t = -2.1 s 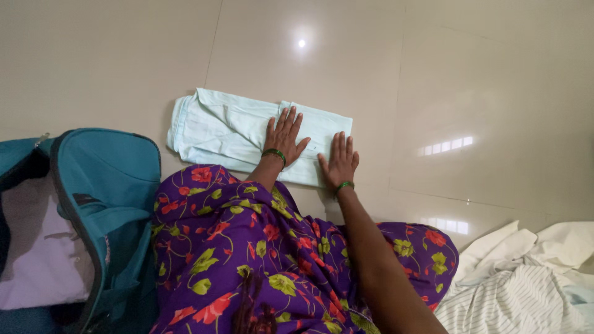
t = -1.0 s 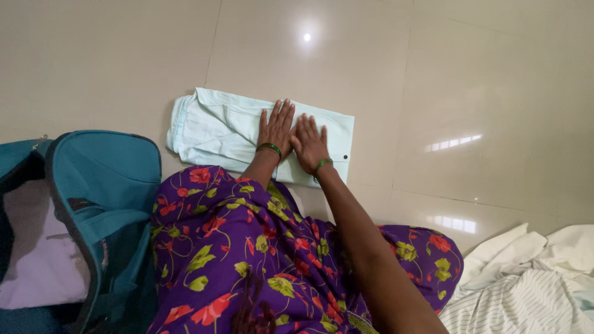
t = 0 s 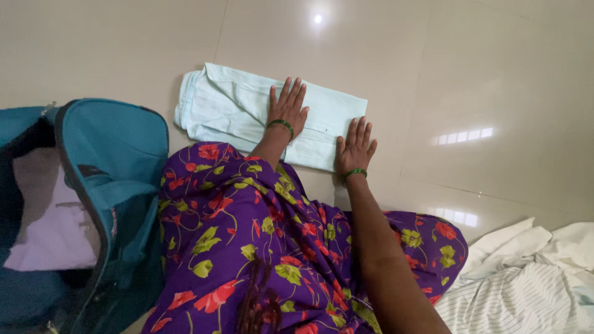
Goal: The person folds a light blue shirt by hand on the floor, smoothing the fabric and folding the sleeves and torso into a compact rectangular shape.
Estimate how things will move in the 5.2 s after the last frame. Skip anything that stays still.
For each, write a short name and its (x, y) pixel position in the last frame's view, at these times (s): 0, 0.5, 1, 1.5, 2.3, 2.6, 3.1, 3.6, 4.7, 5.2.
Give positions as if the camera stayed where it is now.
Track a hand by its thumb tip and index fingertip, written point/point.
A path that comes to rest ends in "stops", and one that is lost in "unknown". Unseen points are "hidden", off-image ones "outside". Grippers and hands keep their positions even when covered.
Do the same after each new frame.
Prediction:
light blue shirt: (265, 115) (265, 115) (265, 115) (308, 122) (295, 124) (293, 118) (288, 120) (285, 122) (285, 122) (292, 111)
left hand: (307, 108)/(303, 83) (322, 136)/(325, 112) (301, 129)/(295, 105) (334, 142)/(334, 114) (276, 99)/(278, 105) (277, 105)/(276, 106) (257, 120)/(251, 116) (267, 115)/(258, 91) (270, 110)/(253, 88) (286, 110)/(274, 93)
right hand: (340, 137)/(356, 120) (344, 138)/(359, 121) (348, 137)/(373, 133) (385, 138)/(395, 142) (315, 117)/(328, 106) (344, 156)/(349, 154) (339, 154)/(344, 151) (338, 136)/(345, 125) (300, 120)/(317, 99) (292, 138)/(305, 116)

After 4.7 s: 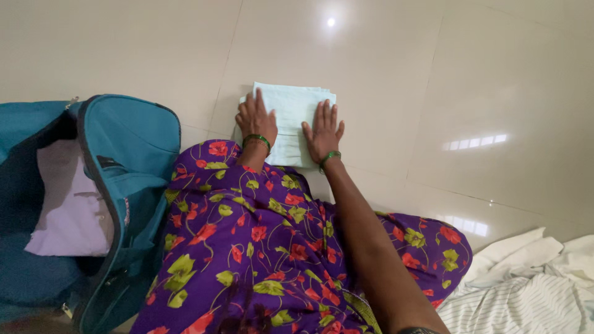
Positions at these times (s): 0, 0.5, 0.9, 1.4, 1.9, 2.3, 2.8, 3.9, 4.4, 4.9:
light blue shirt: (289, 124) (296, 115) (333, 132) (332, 128) (325, 124) (330, 124) (324, 124) (319, 123) (321, 120) (320, 117)
left hand: (274, 114)/(257, 91) (290, 114)/(278, 96) (327, 105)/(328, 91) (309, 132)/(303, 103) (323, 148)/(323, 112) (310, 157)/(315, 116) (274, 155)/(290, 110) (287, 123)/(273, 118) (289, 125)/(272, 111) (289, 119)/(275, 103)
right hand: (304, 124)/(322, 103) (295, 143)/(308, 121) (409, 148)/(410, 136) (360, 134)/(394, 121) (355, 131)/(368, 113) (427, 135)/(426, 131) (454, 157)/(470, 151) (441, 148)/(443, 147) (440, 147)/(449, 138) (420, 157)/(427, 139)

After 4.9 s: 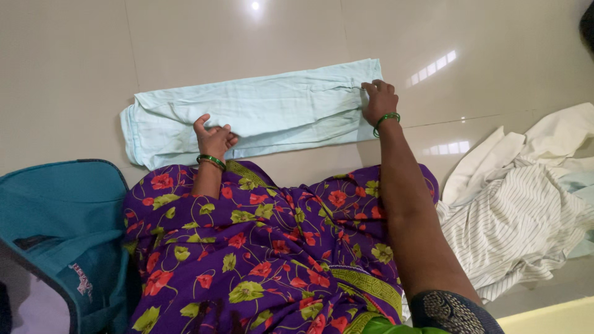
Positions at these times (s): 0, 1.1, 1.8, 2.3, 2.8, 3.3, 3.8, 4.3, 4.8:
left hand: (228, 126)/(208, 116) (221, 121)/(219, 114) (228, 128)/(224, 118) (226, 123)/(217, 108) (231, 137)/(222, 121) (225, 143)/(214, 131) (206, 115)/(187, 95) (218, 124)/(171, 99) (217, 121)/(166, 96)
right hand: (366, 108)/(364, 88) (372, 85)/(368, 79) (367, 103)/(361, 90) (378, 83)/(373, 78) (374, 101)/(371, 98) (383, 113)/(373, 108) (371, 72)/(384, 76) (377, 70)/(382, 75) (353, 55)/(373, 43)

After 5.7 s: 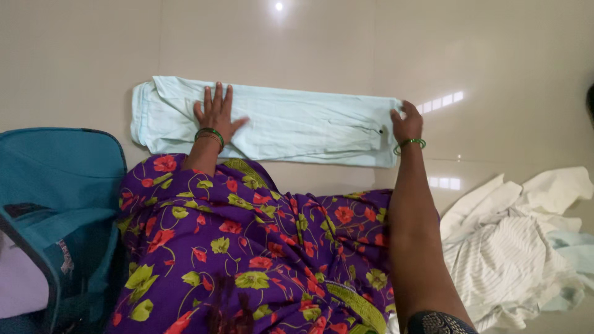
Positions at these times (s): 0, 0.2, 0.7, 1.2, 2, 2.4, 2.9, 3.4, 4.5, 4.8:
light blue shirt: (267, 123) (274, 122) (277, 125) (271, 124) (273, 125) (274, 124) (274, 124) (274, 124) (286, 123) (277, 125)
left hand: (248, 119)/(229, 86) (227, 106)/(228, 90) (220, 105)/(223, 102) (243, 106)/(230, 74) (258, 151)/(259, 139) (270, 125)/(268, 105) (242, 113)/(225, 87) (269, 141)/(247, 97) (297, 138)/(278, 106) (330, 142)/(322, 111)
right hand: (390, 111)/(401, 103) (380, 128)/(383, 114) (399, 124)/(402, 120) (394, 113)/(401, 106) (393, 126)/(399, 117) (341, 110)/(341, 95) (367, 119)/(385, 105) (354, 113)/(377, 97) (384, 129)/(391, 132) (381, 129)/(398, 134)

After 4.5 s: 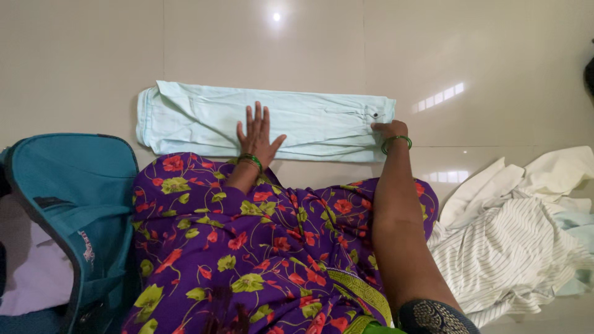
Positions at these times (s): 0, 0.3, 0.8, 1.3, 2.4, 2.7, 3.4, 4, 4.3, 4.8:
light blue shirt: (273, 122) (265, 124) (262, 123) (260, 123) (224, 125) (221, 122) (225, 117) (217, 120) stops
left hand: (285, 136)/(265, 106) (318, 139)/(308, 109) (317, 148)/(311, 123) (319, 141)/(315, 120) (237, 111)/(258, 111) (235, 108)/(252, 109) (251, 111)/(251, 109) (270, 114)/(261, 91) (258, 114)/(245, 90) (253, 113)/(242, 89)
right hand: (372, 125)/(380, 127) (369, 125)/(387, 129) (365, 131)/(371, 129) (363, 116)/(373, 110) (276, 124)/(287, 97) (273, 130)/(269, 111) (289, 121)/(303, 102) (289, 113)/(296, 93) (286, 115)/(299, 95) (290, 127)/(307, 105)

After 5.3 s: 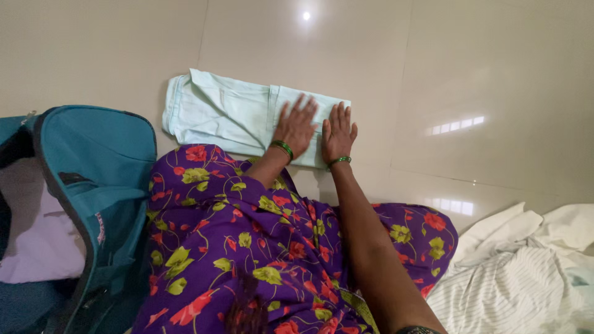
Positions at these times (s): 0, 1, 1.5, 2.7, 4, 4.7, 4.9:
light blue shirt: (256, 118) (256, 118) (285, 132) (272, 125) (273, 118) (273, 124) (274, 125)
left hand: (315, 127)/(314, 104) (297, 118)/(285, 92) (318, 139)/(317, 114) (260, 109)/(254, 107) (243, 115)/(224, 97) (238, 128)/(231, 110) (240, 130)/(228, 106)
right hand: (326, 123)/(337, 107) (332, 135)/(353, 127) (364, 140)/(370, 141) (317, 139)/(320, 134) (303, 156)/(297, 164) (312, 150)/(311, 157) (313, 150)/(310, 158)

